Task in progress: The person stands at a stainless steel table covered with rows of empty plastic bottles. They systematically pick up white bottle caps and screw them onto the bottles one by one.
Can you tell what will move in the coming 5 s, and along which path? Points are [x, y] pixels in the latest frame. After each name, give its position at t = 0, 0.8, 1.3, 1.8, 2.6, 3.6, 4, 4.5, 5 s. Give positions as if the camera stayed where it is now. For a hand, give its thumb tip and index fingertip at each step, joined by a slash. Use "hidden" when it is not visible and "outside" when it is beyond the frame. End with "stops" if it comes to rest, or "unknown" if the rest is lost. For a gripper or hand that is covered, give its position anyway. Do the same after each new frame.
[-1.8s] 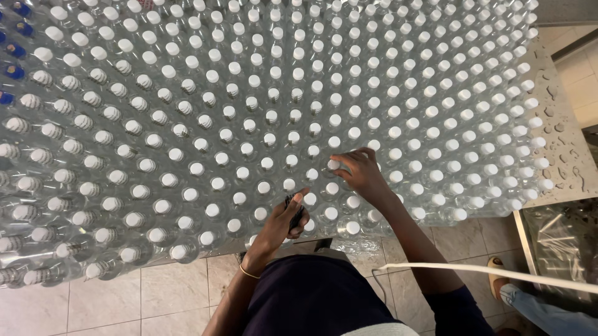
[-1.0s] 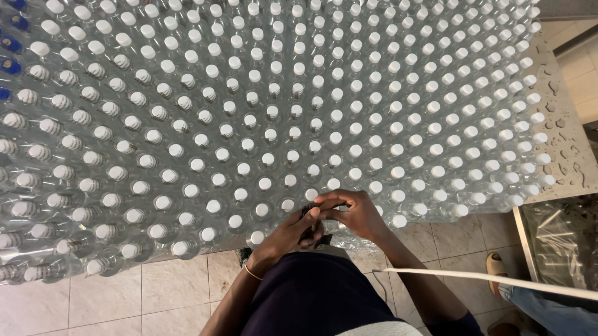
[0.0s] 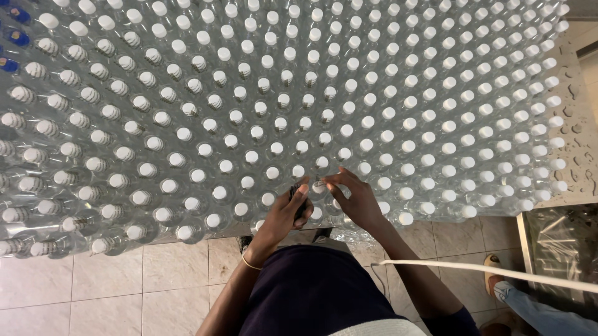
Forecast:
bundle of black-printed plastic cap seals: [299, 204] [307, 198] [310, 197] [290, 204] [306, 214] [316, 217] [313, 216] [317, 214] [327, 224]
left hand: [303, 184]/[311, 179] [318, 183]/[317, 180] [318, 182]/[321, 179] [294, 182]/[298, 178] [300, 185]/[318, 185] [322, 201]/[336, 208] [324, 197]/[336, 217] [324, 193]/[336, 214] [340, 205]/[347, 223]
right hand: [329, 188]/[323, 182] [320, 187]/[321, 185] [318, 195]/[320, 186] [317, 194]/[320, 177] [314, 219]/[314, 197] [347, 174]/[340, 162] [341, 185]/[343, 178] [340, 190]/[340, 171] [334, 221]/[337, 208]

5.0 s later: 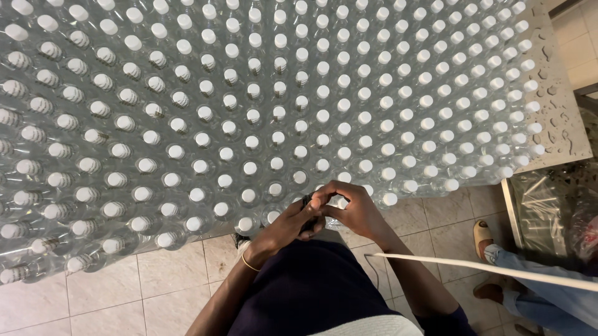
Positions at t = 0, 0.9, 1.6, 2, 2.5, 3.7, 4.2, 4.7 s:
bundle of black-printed plastic cap seals: [308, 216] [304, 210] [298, 205] [300, 203] [308, 203] [294, 194] [290, 191] [291, 185]
clear plastic cap seal: [315, 203] [344, 150] [345, 152] [346, 152] [344, 151] hidden hidden hidden
left hand: [319, 195]/[329, 212] [319, 187]/[329, 226] [303, 184]/[314, 183] [307, 182]/[319, 183] [308, 175]/[325, 175] [294, 172]/[314, 168] [286, 169]/[307, 165] [288, 162]/[309, 160]
right hand: [315, 212]/[317, 199] [344, 148]/[344, 135] [354, 156]/[345, 145] [340, 162]/[344, 139] [319, 196]/[322, 173] [328, 109]/[323, 96] [320, 122]/[325, 112] [323, 125]/[321, 104]

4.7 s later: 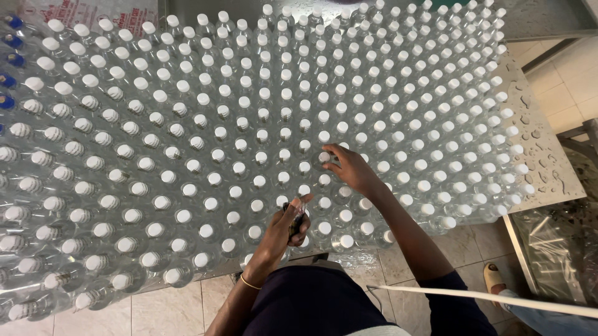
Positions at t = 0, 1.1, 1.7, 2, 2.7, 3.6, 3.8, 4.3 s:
bundle of black-printed plastic cap seals: [296, 220] [288, 223] [292, 220] [298, 218] [295, 220] [283, 223] [282, 222] [304, 218]
clear plastic cap seal: hidden hidden hidden hidden [305, 186] [322, 118] stops
left hand: [293, 199]/[312, 197] [284, 203]/[302, 195] [290, 197]/[305, 191] [297, 196]/[313, 210] [290, 199]/[309, 198] [278, 203]/[297, 194] [277, 203]/[296, 193] [305, 197]/[313, 209]
right hand: [325, 166]/[323, 148] [328, 132]/[324, 124] [323, 141]/[323, 126] [302, 218]/[295, 202] [312, 186]/[303, 173] [320, 123]/[324, 116] [319, 128]/[323, 110] [305, 216]/[309, 204]

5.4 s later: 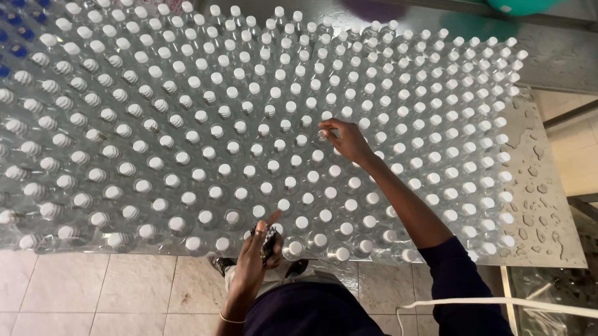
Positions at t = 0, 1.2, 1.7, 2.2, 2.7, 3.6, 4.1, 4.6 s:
bundle of black-printed plastic cap seals: [268, 244] [275, 230] [283, 226] [304, 225] [316, 219] [292, 222] stops
clear plastic cap seal: hidden [277, 210] [344, 121] [348, 129] [356, 128] hidden hidden hidden
left hand: [262, 225]/[281, 212] [280, 210]/[305, 213] [280, 204]/[298, 195] [300, 206]/[313, 195] [316, 199]/[330, 193] [289, 202]/[304, 193] [282, 201]/[298, 194] [282, 200]/[298, 193]
right hand: [323, 132]/[320, 125] [288, 218]/[281, 204] [346, 114]/[344, 109] [342, 136]/[348, 125] [324, 217]/[323, 202] [328, 105]/[323, 98] [329, 116]/[326, 110] [328, 125]/[321, 109]

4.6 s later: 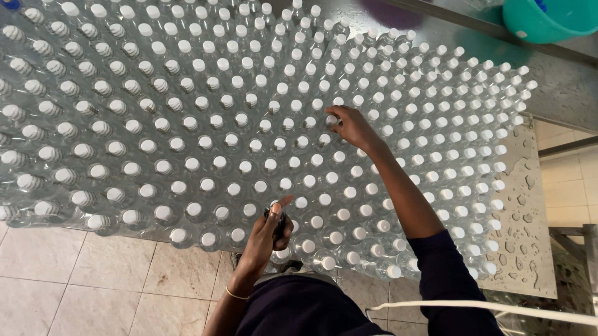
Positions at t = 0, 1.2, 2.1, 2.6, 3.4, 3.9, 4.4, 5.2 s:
bundle of black-printed plastic cap seals: [278, 226] [293, 226] [291, 224] [292, 225] [291, 225] [274, 221] [274, 223] [265, 227]
clear plastic cap seal: hidden hidden hidden hidden [314, 183] [314, 160] [313, 159] [292, 161]
left hand: [276, 204]/[292, 196] [291, 203]/[309, 200] [288, 202]/[306, 200] [288, 203]/[305, 199] [290, 203]/[307, 200] [271, 200]/[291, 197] [270, 201]/[291, 199] [260, 204]/[281, 200]
right hand: [331, 128]/[325, 111] [346, 148]/[343, 133] [337, 162]/[339, 144] [336, 167]/[339, 150] [317, 184]/[316, 174] [317, 159]/[311, 152] [313, 166]/[308, 155] [295, 167]/[283, 153]

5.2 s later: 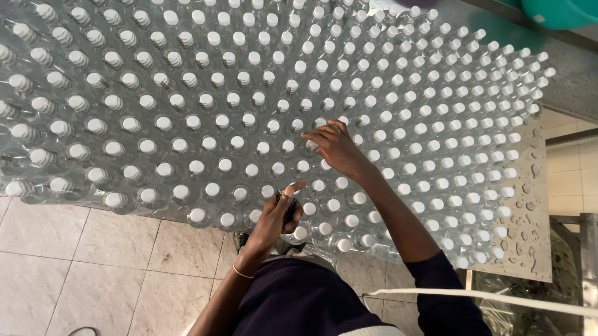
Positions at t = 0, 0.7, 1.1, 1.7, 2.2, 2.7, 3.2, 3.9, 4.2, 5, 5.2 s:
bundle of black-printed plastic cap seals: [289, 209] [319, 224] [320, 218] [313, 212] [309, 212] [306, 212] [317, 226] [296, 214] [296, 213] [307, 212] [321, 224]
clear plastic cap seal: hidden [327, 210] [340, 199] [353, 162] [350, 162] hidden hidden hidden hidden hidden hidden
clear plastic cap seal: hidden hidden hidden hidden hidden hidden [328, 212] [326, 165] [326, 165] [332, 163] [332, 163]
left hand: [286, 187]/[304, 183] [326, 204]/[338, 206] [325, 196]/[340, 207] [314, 191]/[330, 194] [310, 191]/[325, 192] [306, 190]/[320, 190] [324, 202]/[337, 199] [297, 193]/[315, 195] [297, 191]/[314, 192] [308, 189]/[319, 185] [331, 203]/[339, 199]
right hand: [314, 150]/[303, 135] [322, 220]/[322, 212] [347, 195]/[345, 185] [350, 171]/[353, 158] [344, 151]/[345, 138] [339, 155]/[336, 140] [321, 221]/[323, 213] [330, 160]/[321, 150] [327, 168]/[327, 161] [317, 206]/[319, 190] [323, 223]/[326, 211]

